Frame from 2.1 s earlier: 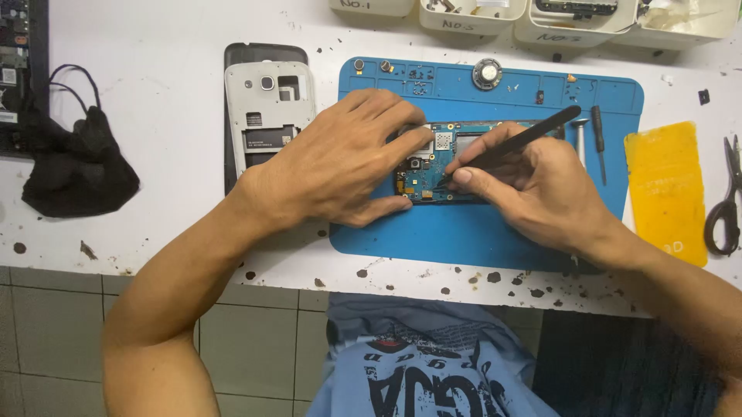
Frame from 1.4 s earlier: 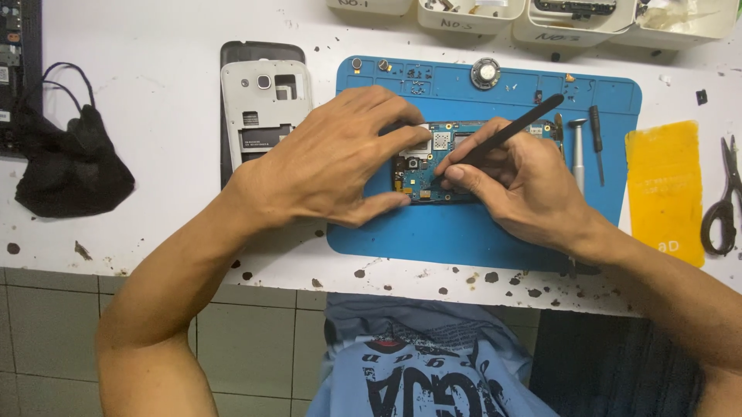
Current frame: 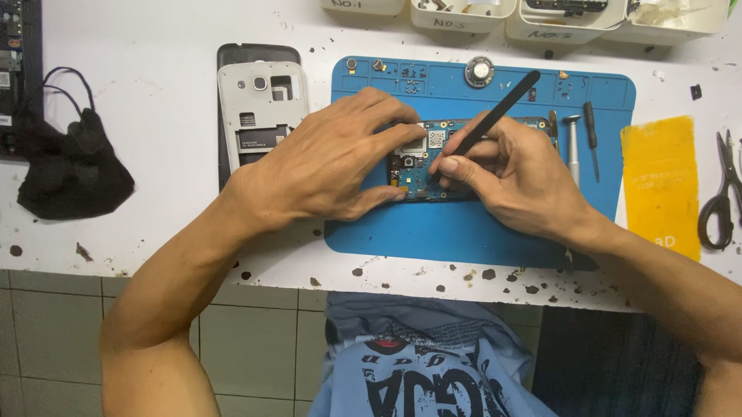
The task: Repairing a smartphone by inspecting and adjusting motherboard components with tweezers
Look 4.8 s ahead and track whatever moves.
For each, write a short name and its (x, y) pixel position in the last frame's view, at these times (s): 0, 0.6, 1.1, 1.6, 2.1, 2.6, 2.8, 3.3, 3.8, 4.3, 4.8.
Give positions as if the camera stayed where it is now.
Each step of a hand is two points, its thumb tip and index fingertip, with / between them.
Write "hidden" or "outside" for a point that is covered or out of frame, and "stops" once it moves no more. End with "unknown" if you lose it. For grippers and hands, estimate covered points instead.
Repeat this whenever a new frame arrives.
black tweezers: (487, 123) (491, 145) (487, 153) (513, 133) (547, 113) (579, 99) (595, 94) outside (683, 56) (641, 79) (636, 87)
left hand: (404, 200)/(419, 136) (397, 202)/(420, 134) (397, 203)/(420, 133) (393, 200)/(418, 135) (405, 143)/(383, 140) (412, 161)/(394, 147) (394, 116)/(388, 138) (417, 224)/(426, 175) (413, 196)/(432, 198) (404, 188)/(424, 189) (413, 196)/(426, 195)
right hand: (444, 163)/(449, 149) (445, 185)/(449, 172) (440, 189)/(445, 179) (461, 170)/(467, 154) (503, 133)/(504, 119) (528, 119)/(537, 103) (546, 110)/(553, 93) outside (605, 79)/(618, 57) (574, 104)/(575, 84) (569, 109)/(570, 90)

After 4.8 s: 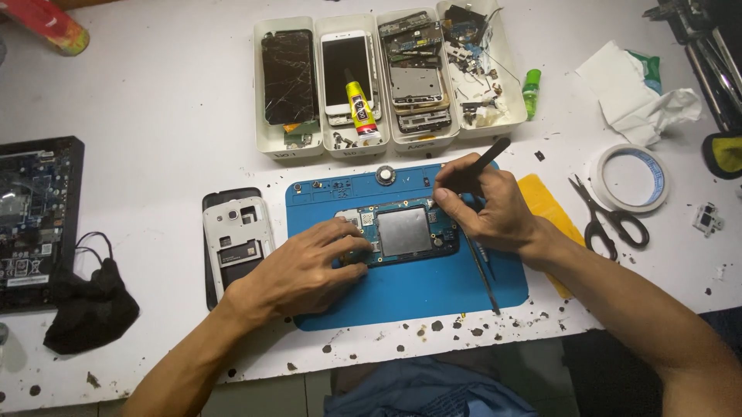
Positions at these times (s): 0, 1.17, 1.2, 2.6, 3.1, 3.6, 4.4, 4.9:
black tweezers: (472, 171) (494, 205) (492, 208) (440, 254) (432, 246) (448, 226) (436, 235) (434, 244)
left hand: (356, 275)/(366, 272) (363, 277)/(356, 214) (362, 278)/(356, 214) (373, 272)/(371, 254) (363, 255)/(352, 251) (356, 259)/(345, 244) (361, 247)/(356, 243) (368, 256)/(363, 233)
right hand: (437, 193)/(435, 180) (440, 206)/(438, 195) (437, 208)/(433, 199) (410, 273)/(400, 255) (412, 261)/(405, 243) (431, 233)/(429, 223) (423, 242)/(417, 227) (423, 257)/(411, 241)

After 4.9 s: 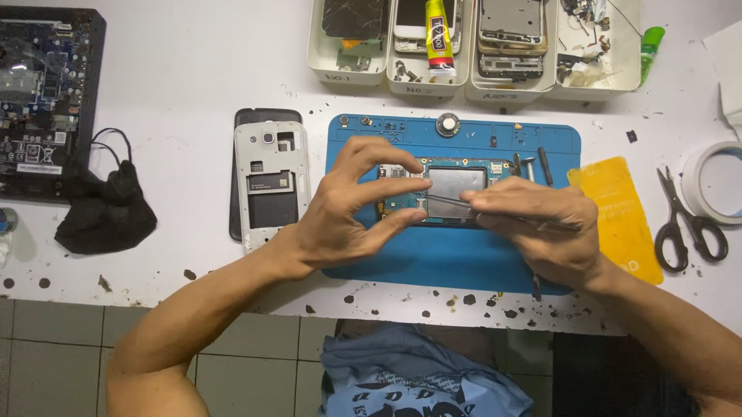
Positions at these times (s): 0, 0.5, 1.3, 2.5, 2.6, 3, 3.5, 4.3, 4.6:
black tweezers: (501, 213) (492, 214) (485, 236) (494, 260) (494, 260) (485, 246) (489, 256) (483, 253) (480, 251)
left hand: (425, 212)/(428, 184) (415, 203)/(418, 192) (421, 221)/(428, 164) (430, 237)/(433, 236) (425, 236)/(426, 237) (385, 175)/(374, 215) (421, 234)/(423, 232) (417, 235)/(432, 176) (409, 225)/(418, 169)
right hand: (482, 225)/(476, 204) (474, 225)/(466, 210) (501, 256)/(457, 239) (473, 260)/(449, 268) (475, 260)/(450, 267) (498, 245)/(481, 249) (483, 258)/(457, 266) (475, 256)/(451, 259) (485, 261)/(461, 264)

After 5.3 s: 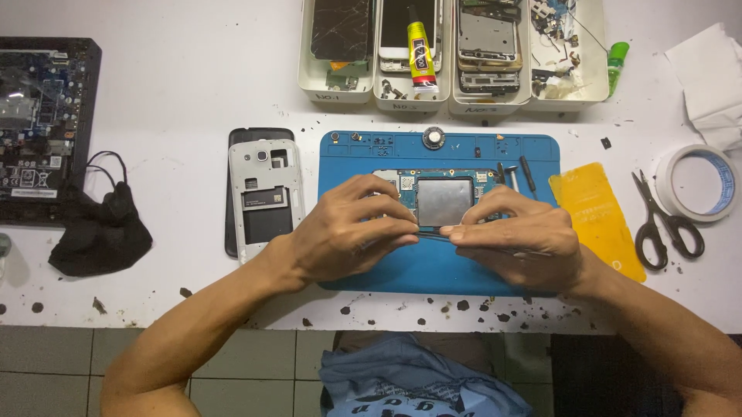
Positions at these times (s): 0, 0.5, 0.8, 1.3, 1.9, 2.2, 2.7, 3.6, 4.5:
black tweezers: (487, 244) (491, 232) (479, 238) (507, 218) (482, 229) (485, 230) (504, 212) (482, 244) (481, 253)
left hand: (416, 236)/(420, 235) (420, 238)/(420, 206) (409, 225)/(414, 231) (391, 201)/(392, 206) (410, 221)/(408, 215) (412, 222)/(411, 217) (399, 208)/(399, 202) (412, 243)/(413, 234) (413, 244)/(412, 255)
right hand: (458, 246)/(449, 241) (462, 239)/(462, 213) (455, 241)/(446, 225) (494, 218)/(479, 207) (462, 239)/(454, 218) (467, 238)/(459, 218) (489, 218)/(487, 199) (465, 247)/(456, 238) (475, 255)/(457, 247)

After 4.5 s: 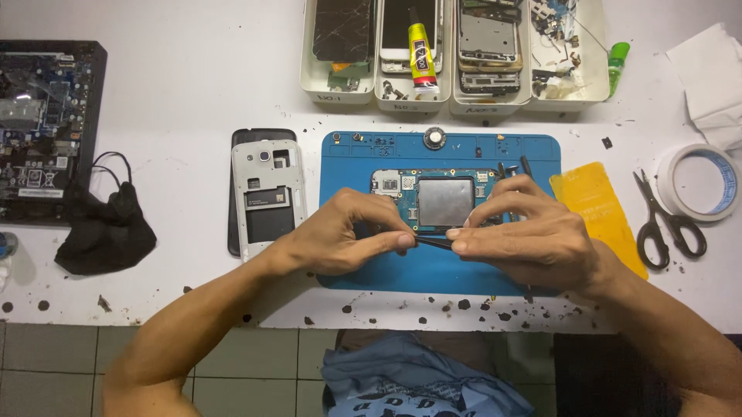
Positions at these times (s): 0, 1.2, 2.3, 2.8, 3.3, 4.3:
black tweezers: (481, 251) (494, 191) (461, 200) (469, 190) (462, 216) (529, 152)
left hand: (413, 242)/(412, 253) (380, 246)/(378, 243) (381, 244)/(377, 239) (371, 242)/(383, 243) (373, 241)/(374, 243) (354, 162)/(361, 171)
right hand: (476, 253)/(457, 245) (473, 210)/(474, 188) (427, 217)/(424, 206) (429, 208)/(427, 196) (427, 219)/(423, 212) (485, 160)/(480, 145)

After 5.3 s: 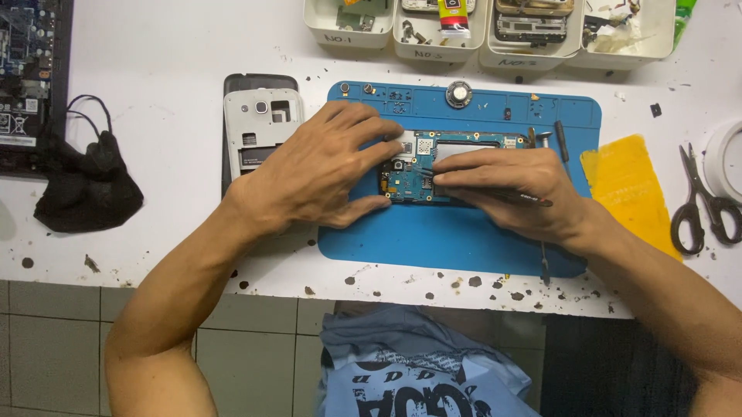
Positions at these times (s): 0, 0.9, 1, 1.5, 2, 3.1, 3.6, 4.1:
left hand: (388, 207)/(401, 145) (387, 205)/(400, 147) (387, 205)/(401, 145) (389, 206)/(400, 147) (387, 208)/(401, 147) (385, 204)/(399, 167) (384, 202)/(399, 167) (388, 199)/(410, 168)
right hand: (450, 195)/(438, 183) (449, 200)/(427, 185) (454, 195)/(427, 186) (456, 194)/(426, 185) (443, 190)/(429, 175) (442, 195)/(431, 183) (444, 187)/(428, 175) (449, 177)/(424, 169)

